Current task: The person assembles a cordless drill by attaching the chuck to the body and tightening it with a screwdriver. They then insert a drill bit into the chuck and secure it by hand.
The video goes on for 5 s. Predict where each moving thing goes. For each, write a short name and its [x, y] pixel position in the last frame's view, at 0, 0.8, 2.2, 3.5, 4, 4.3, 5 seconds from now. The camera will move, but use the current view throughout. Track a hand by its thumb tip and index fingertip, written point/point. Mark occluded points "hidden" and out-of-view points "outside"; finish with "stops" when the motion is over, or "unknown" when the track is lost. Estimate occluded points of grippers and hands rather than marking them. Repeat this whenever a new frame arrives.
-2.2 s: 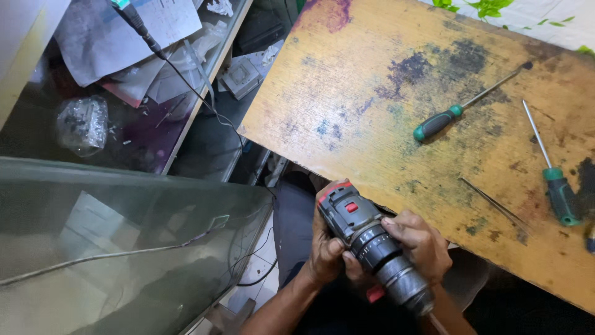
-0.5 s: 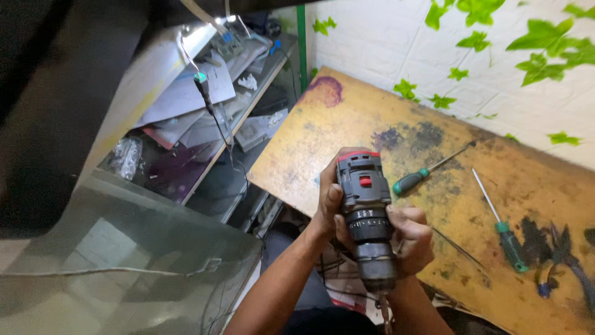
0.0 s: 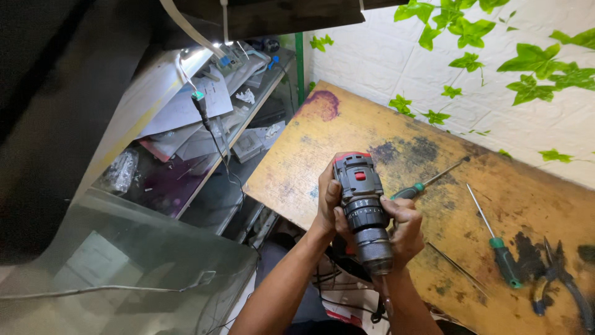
grey and red cordless drill: [363, 199] [385, 187] [389, 192] [399, 189] stops
left hand: [336, 190]/[364, 165] [364, 196]/[360, 155] [393, 195]/[372, 170] [412, 211]/[402, 174] [411, 216]/[365, 181] [413, 211]/[367, 183] [406, 218]/[364, 185]
right hand: [378, 200]/[383, 204] [375, 225]/[420, 203] [424, 213]/[413, 196] [413, 213]/[412, 173] [413, 212]/[415, 173] [411, 208]/[415, 176] [415, 214]/[411, 175]

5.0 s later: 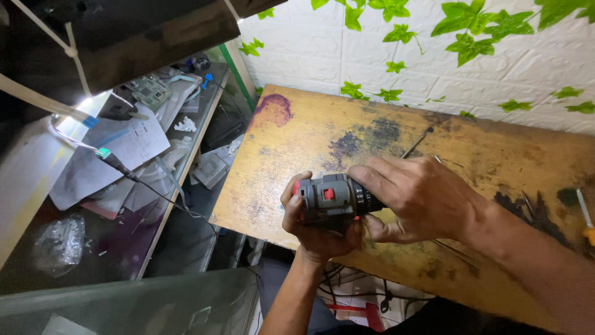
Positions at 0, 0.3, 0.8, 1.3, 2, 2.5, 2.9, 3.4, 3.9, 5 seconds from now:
grey and red cordless drill: [340, 199] [340, 195] [337, 184] [336, 175] [334, 175] [336, 177] [335, 177] [325, 185] [320, 186] [315, 187]
left hand: [357, 225]/[301, 203] [353, 224]/[289, 192] [354, 210]/[290, 173] [352, 199]/[291, 165] [350, 199]/[294, 159] [353, 207]/[323, 176] [356, 208]/[327, 179] [354, 209]/[325, 180] [350, 204]/[325, 187] [341, 201]/[325, 193]
right hand: [367, 218]/[352, 178] [360, 227]/[362, 173] [353, 212]/[360, 165] [355, 199]/[359, 161] [352, 202]/[352, 153] [370, 205]/[366, 172] [376, 196]/[374, 176] [379, 216]/[380, 187] [410, 213]/[403, 191] [422, 201]/[411, 197]

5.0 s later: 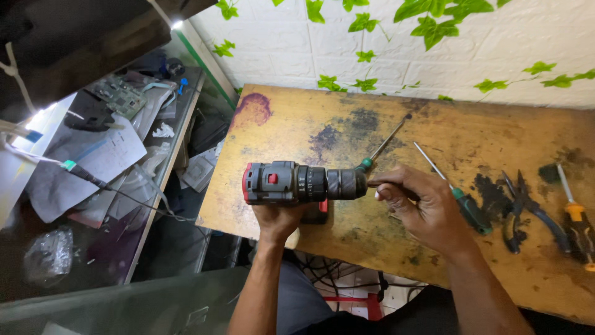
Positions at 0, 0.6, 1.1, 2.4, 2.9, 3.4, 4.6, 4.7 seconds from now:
left hand: [316, 195]/[298, 189] [321, 192]/[297, 187] [320, 194]/[295, 187] [324, 220]/[269, 177] [328, 197]/[331, 176] [324, 177]/[323, 169] [325, 174]/[324, 166] [337, 173]/[332, 168]
right hand: [382, 189]/[372, 186] [380, 191]/[370, 188] [374, 195]/[369, 182] [376, 195]/[374, 182] [363, 186]/[353, 179] [356, 172]/[353, 178] [351, 216]/[356, 187] [350, 214]/[363, 193]

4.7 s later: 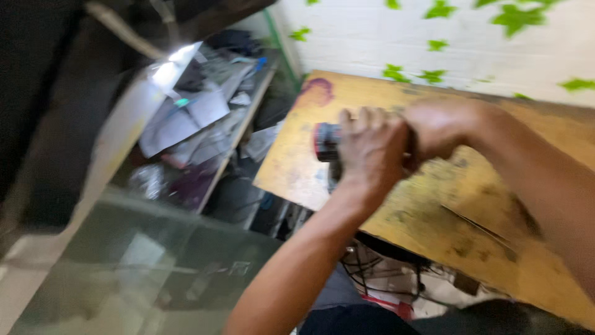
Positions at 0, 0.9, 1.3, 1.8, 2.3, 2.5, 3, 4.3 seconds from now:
grey and red cordless drill: [342, 144] [349, 138] stops
left hand: [395, 138]/[390, 133] [396, 125]/[402, 138] [365, 182]/[293, 165] [367, 163]/[324, 149] [363, 158]/[339, 149] [367, 158]/[337, 148] [367, 158]/[330, 140] [364, 158]/[336, 148]
right hand: [401, 179]/[417, 163] [415, 116]/[423, 128] [416, 125]/[410, 122] [408, 147]/[413, 140] [391, 163]/[411, 141] [392, 164]/[410, 141] [392, 166]/[408, 139] [387, 166]/[405, 135]

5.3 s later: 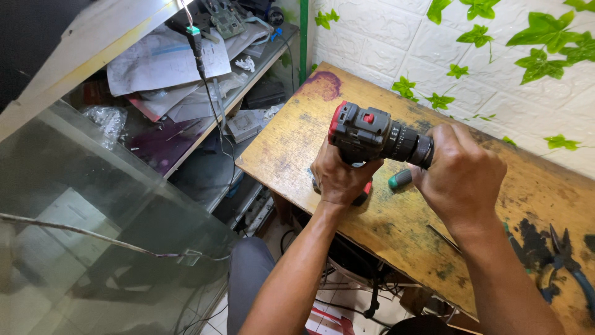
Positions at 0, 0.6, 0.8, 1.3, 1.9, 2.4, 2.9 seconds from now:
left hand: [380, 162]/[353, 141] [387, 161]/[352, 155] [374, 171]/[349, 157] [382, 180]/[377, 151] [384, 164]/[354, 150] [381, 165]/[353, 149] [378, 165]/[355, 153]
right hand: [408, 175]/[438, 150] [418, 170]/[431, 142] [420, 168]/[431, 141] [423, 169]/[431, 140] [420, 169]/[436, 145] [422, 171]/[437, 146] [425, 171]/[436, 146]

